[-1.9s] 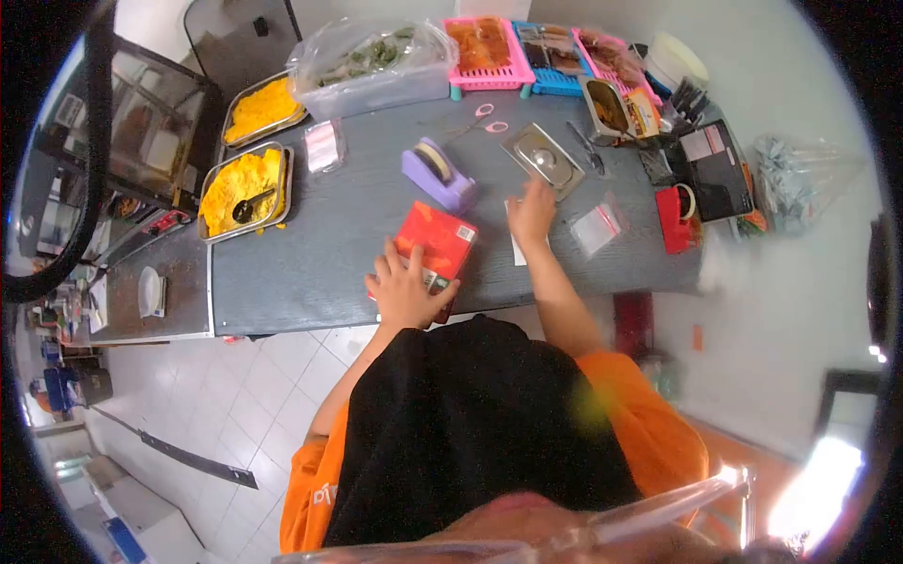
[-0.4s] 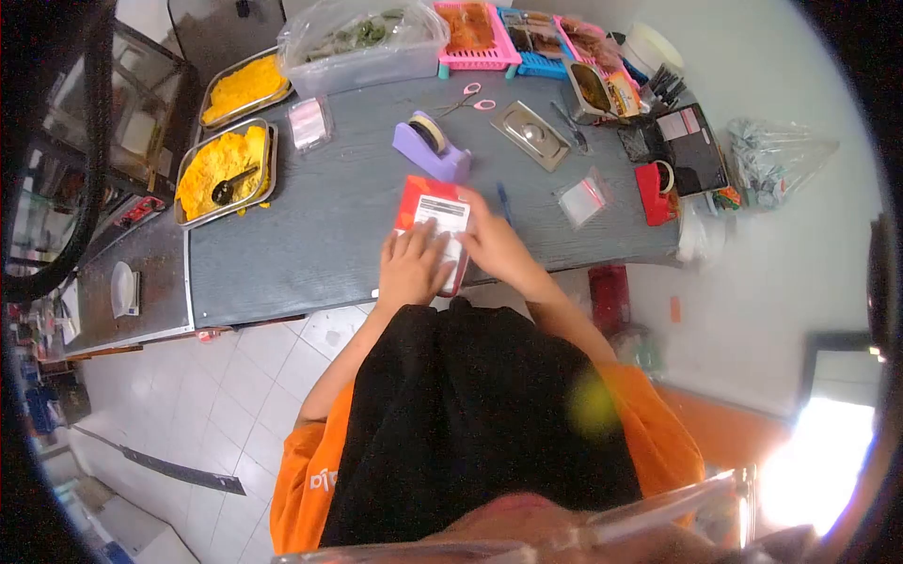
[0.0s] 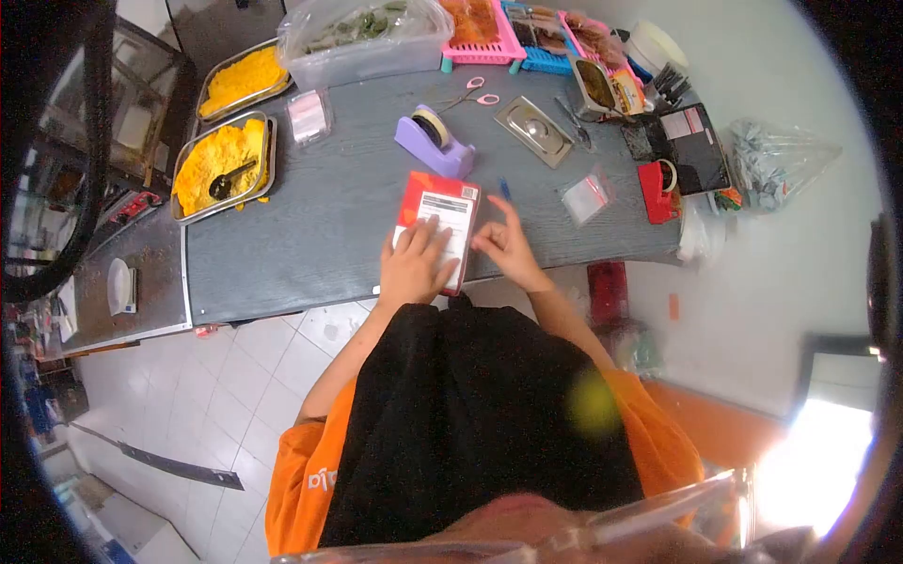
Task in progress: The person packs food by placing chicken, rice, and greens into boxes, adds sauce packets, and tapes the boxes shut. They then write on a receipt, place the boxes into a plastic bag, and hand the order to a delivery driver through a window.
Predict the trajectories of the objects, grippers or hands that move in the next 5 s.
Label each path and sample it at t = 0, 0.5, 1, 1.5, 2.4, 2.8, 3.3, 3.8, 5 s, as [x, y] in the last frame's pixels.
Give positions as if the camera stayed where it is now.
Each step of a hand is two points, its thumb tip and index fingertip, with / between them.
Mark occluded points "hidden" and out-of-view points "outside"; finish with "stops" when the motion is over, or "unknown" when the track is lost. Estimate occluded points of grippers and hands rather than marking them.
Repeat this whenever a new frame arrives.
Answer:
red food boxes: [435, 230] [426, 231] [436, 232] [441, 230] [435, 232] [434, 233] [477, 213] [567, 174] [567, 167]
white paper receipt: [442, 233] [441, 242] [442, 238] [441, 237] [439, 239] [439, 240] [476, 214] [554, 177] [553, 164]
left hand: [451, 262]/[446, 233] [450, 263]/[438, 235] [431, 261]/[402, 213] [430, 259]/[403, 216] [428, 258]/[399, 217] [430, 258]/[401, 214] [472, 247]/[430, 214] [548, 192]/[509, 172] [539, 181]/[506, 171]
right hand: [477, 240]/[490, 198] [429, 209]/[422, 173] [489, 230]/[500, 211] [452, 139]/[447, 145] [464, 245]/[476, 200] [467, 254]/[473, 237] [496, 247]/[497, 218] [697, 257]/[700, 253] [728, 247]/[721, 248]

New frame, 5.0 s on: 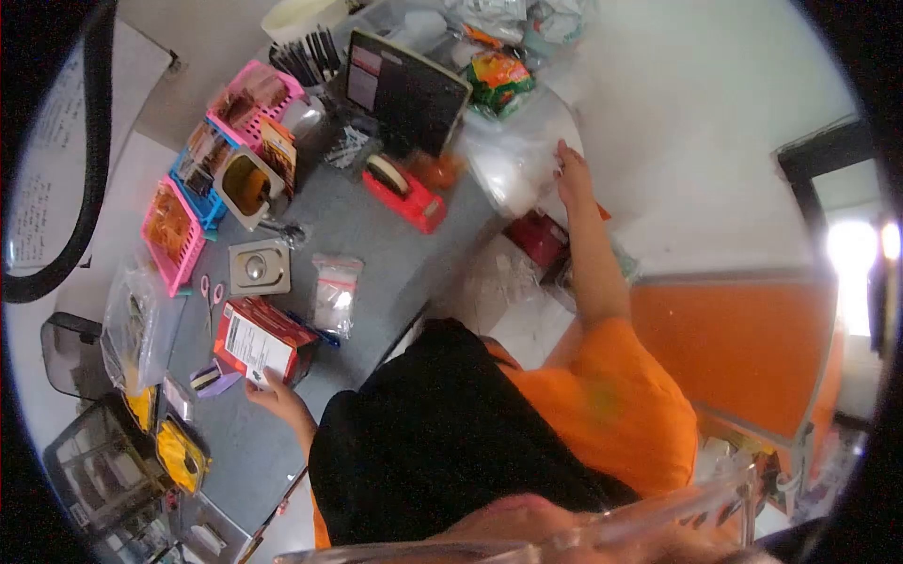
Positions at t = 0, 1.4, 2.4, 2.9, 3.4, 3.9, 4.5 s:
clear plastic carrier bag: [515, 166] [312, 470] [278, 445] [273, 449] [284, 425] [230, 464] [260, 460]
left hand: [264, 371]/[249, 378] [271, 474]/[270, 466] [231, 463]/[232, 453] [230, 456]/[230, 449] [309, 448]/[309, 445] [225, 486]/[220, 472] [279, 463]/[269, 457]
right hand: [565, 140]/[556, 151] [351, 452]/[354, 445] [328, 438]/[334, 434] [317, 466]/[334, 462] [298, 432]/[298, 426] [360, 350]/[376, 355] [278, 459]/[286, 454]

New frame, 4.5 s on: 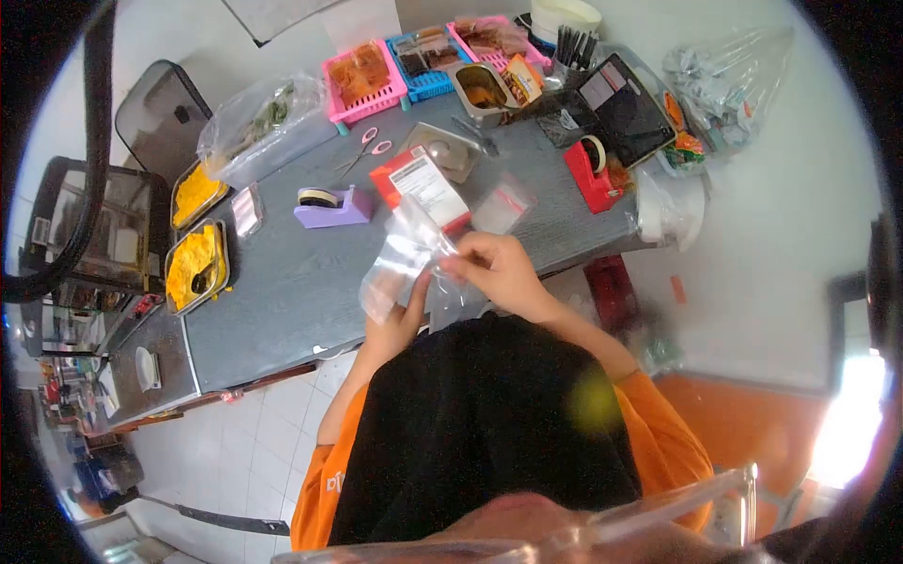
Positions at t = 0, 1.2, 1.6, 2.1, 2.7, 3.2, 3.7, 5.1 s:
clear plastic carrier bag: [409, 261] [424, 306] [419, 259] [433, 314] [366, 331] [323, 346] [334, 291] [328, 297]
left hand: [425, 279]/[420, 266] [402, 309]/[386, 302] [322, 314]/[319, 303] [311, 341]/[308, 321] [275, 353]/[272, 333] [268, 370]/[267, 363] [301, 323]/[294, 322] [271, 306]/[284, 315]
right hand: [446, 266]/[454, 269] [452, 297]/[419, 262] [544, 218]/[543, 196] [623, 253]/[596, 252] [471, 317]/[466, 307] [380, 314]/[369, 302] [358, 296]/[350, 289] [345, 232]/[359, 230]

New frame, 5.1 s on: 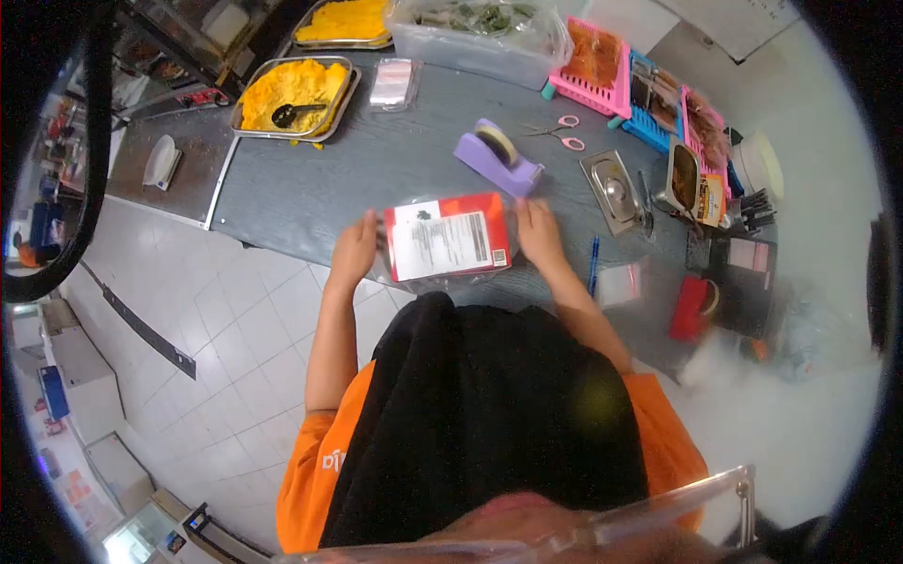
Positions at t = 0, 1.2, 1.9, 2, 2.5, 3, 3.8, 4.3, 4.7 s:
left hand: [379, 216]/[377, 228] [386, 262]/[384, 249] [385, 216]/[381, 211] [384, 248]/[382, 239] [382, 276]/[380, 258] [396, 260]/[409, 255] stops
right hand: [511, 207]/[518, 211] [517, 235]/[514, 211] [534, 214]/[541, 201] [534, 226]/[545, 209] [656, 245]/[650, 229] [724, 215]/[724, 211] [739, 210]/[740, 207] stops

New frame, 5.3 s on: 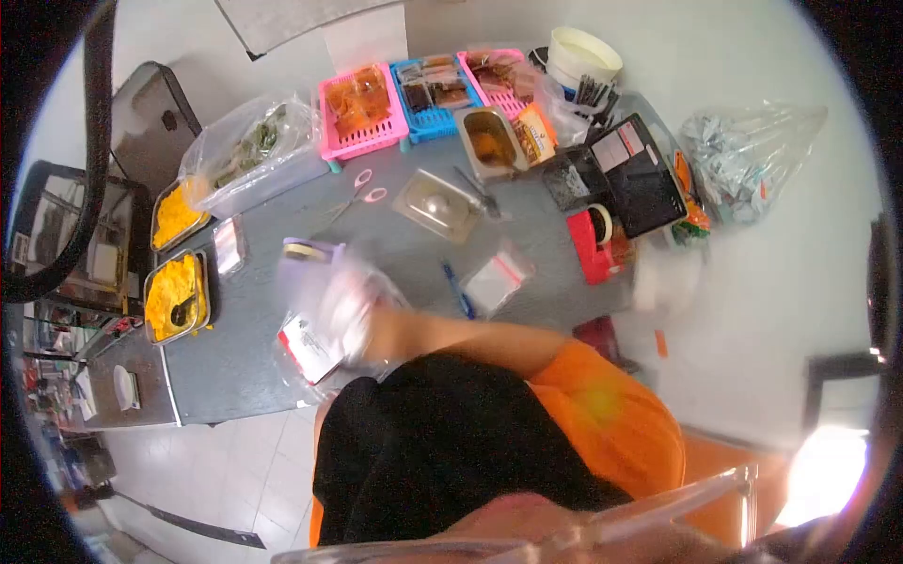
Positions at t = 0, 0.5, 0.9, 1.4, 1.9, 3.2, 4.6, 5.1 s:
red food boxes: [322, 338] [322, 338] [322, 338] [322, 338] [322, 338] [312, 362] [438, 293] [414, 300]
white paper receipt: [313, 352] [313, 352] [313, 352] [313, 352] [313, 352] [305, 375] hidden [410, 316]
clear plastic carrier bag: [336, 345] [350, 335] [347, 338] [339, 340] [341, 344] [283, 374] [439, 298] [414, 288]
orange printed flyer: [535, 135] [535, 135] [532, 135] [356, 284] hidden hidden hidden hidden
left hand: [320, 348]/[327, 345] [318, 404]/[322, 400] [323, 403]/[325, 399] [322, 405]/[331, 402] [324, 412]/[336, 415] [236, 406]/[233, 367] [389, 286]/[389, 277] [402, 284]/[395, 286]
right hand: [374, 329]/[371, 324] [504, 174]/[511, 174] [552, 142]/[560, 139] [375, 295]/[373, 271] [395, 346]/[396, 342] [288, 263]/[291, 265] [491, 279]/[474, 295] [552, 172]/[554, 173]

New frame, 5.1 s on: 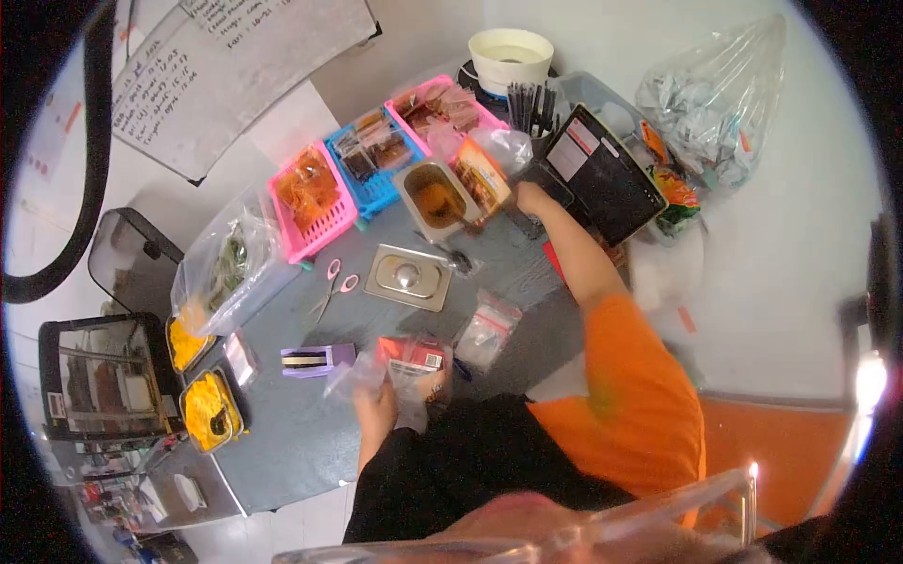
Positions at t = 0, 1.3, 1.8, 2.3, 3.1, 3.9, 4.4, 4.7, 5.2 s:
clear plastic carrier bag: [398, 378] [394, 405] [391, 404] [395, 402] [397, 399] [401, 389] stops
right hand: [514, 199]/[518, 198] [399, 381]/[394, 371] [399, 408]/[385, 408] [400, 380]/[393, 375] [398, 382]/[391, 375] [594, 273]/[590, 272] [604, 269]/[605, 268] [607, 280]/[601, 283] [618, 277]/[614, 279]

